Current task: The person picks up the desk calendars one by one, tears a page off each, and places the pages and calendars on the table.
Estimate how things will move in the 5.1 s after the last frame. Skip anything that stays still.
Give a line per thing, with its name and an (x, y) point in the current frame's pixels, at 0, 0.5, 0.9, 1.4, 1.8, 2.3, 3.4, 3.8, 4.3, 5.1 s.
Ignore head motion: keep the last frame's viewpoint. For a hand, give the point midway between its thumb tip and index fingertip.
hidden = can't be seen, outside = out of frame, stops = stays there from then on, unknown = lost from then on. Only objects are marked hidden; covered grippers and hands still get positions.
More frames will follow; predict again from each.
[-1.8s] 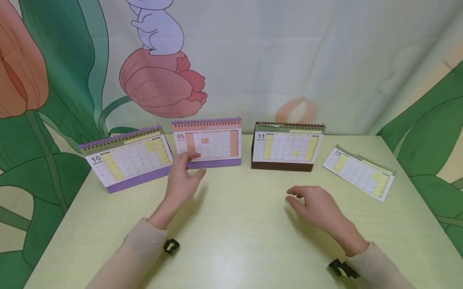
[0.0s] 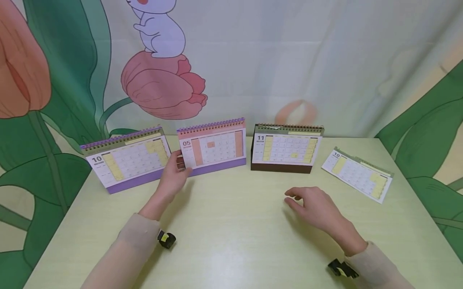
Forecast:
pink desk calendar with purple base: (213, 147) (213, 146) (213, 147) (211, 146) (210, 144) (208, 150) (220, 170) (231, 174) (241, 174) (253, 172)
pink May calendar page: (213, 145) (213, 146) (213, 146) (211, 144) (210, 142) (208, 147) (220, 167) (231, 171) (241, 171) (253, 168)
left hand: (188, 158) (190, 162) (190, 161) (190, 161) (190, 160) (185, 163) (190, 181) (200, 184) (210, 185) (221, 184)
right hand: (274, 192) (274, 192) (273, 192) (273, 191) (272, 191) (264, 184) (231, 180) (227, 181) (229, 177) (237, 171)

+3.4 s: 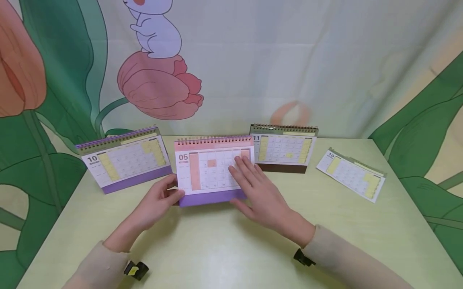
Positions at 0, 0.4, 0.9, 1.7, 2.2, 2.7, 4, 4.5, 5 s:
pink desk calendar with purple base: (216, 170) (227, 174) (237, 174) (248, 171) (248, 170) (251, 169) stops
pink May calendar page: (216, 167) (227, 170) (237, 170) (248, 168) (248, 166) (252, 164) (250, 163) (251, 160) (254, 161)
left hand: (186, 181) (196, 183) (206, 185) (217, 184) (220, 188) (220, 184) (217, 180) (220, 180) (220, 177)
right hand: (226, 180) (222, 180) (224, 177) (233, 171) (236, 170) (239, 167) (239, 177) stops

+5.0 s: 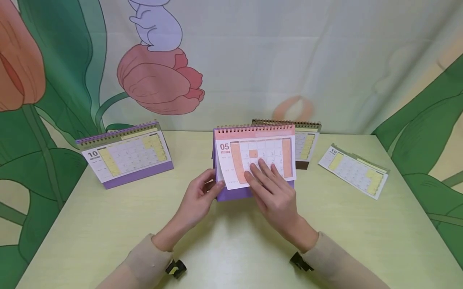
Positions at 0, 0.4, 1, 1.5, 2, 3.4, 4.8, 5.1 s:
pink desk calendar with purple base: (254, 163) (255, 162) (252, 162) (251, 161) (251, 158) (249, 163) (246, 165) (244, 165)
pink May calendar page: (255, 157) (256, 157) (254, 155) (253, 154) (254, 151) (261, 154) (282, 146) (281, 147)
left hand: (222, 173) (222, 173) (219, 173) (219, 172) (220, 170) (216, 171) (210, 171) (208, 170)
right hand: (241, 175) (243, 173) (246, 172) (241, 173) (243, 172) (259, 166) (287, 146) (287, 147)

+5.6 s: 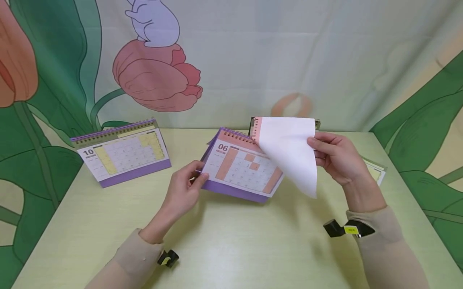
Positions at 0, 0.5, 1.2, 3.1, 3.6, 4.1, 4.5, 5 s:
pink desk calendar with purple base: (243, 166) (231, 160) (223, 159) hidden (218, 152) (211, 153) (208, 152) (207, 151)
pink May calendar page: (289, 149) (299, 141) (312, 132) hidden (339, 139) (341, 141) (349, 144) (364, 147)
left hand: (207, 169) (197, 166) (186, 167) unknown

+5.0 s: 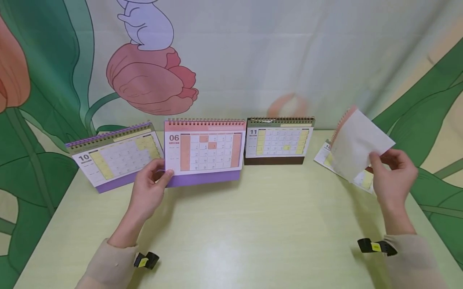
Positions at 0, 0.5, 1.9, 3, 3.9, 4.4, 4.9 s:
pink desk calendar with purple base: (204, 153) (205, 153) (205, 153) (200, 150) (201, 145) (204, 141) (203, 141)
pink May calendar page: (360, 144) (360, 145) (360, 157) (353, 165) stops
left hand: (175, 165) (176, 165) (176, 165) (173, 162) (175, 158) stops
right hand: (352, 152) (346, 154) (333, 154) (318, 166) (313, 169) (305, 172) (301, 173)

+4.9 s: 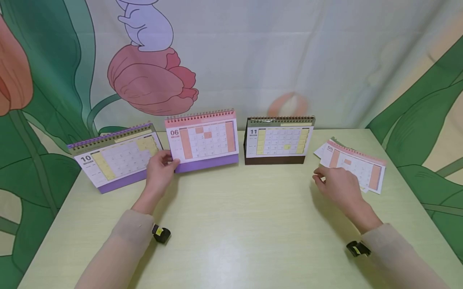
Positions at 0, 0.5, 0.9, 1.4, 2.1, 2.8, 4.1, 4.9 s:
left hand: (178, 156) (179, 157) (180, 158) (178, 161) (164, 168) (114, 165) (116, 173) (115, 171)
right hand: (301, 173) (297, 175) (294, 175) (293, 176) (291, 176) (287, 174) (283, 178) (283, 179)

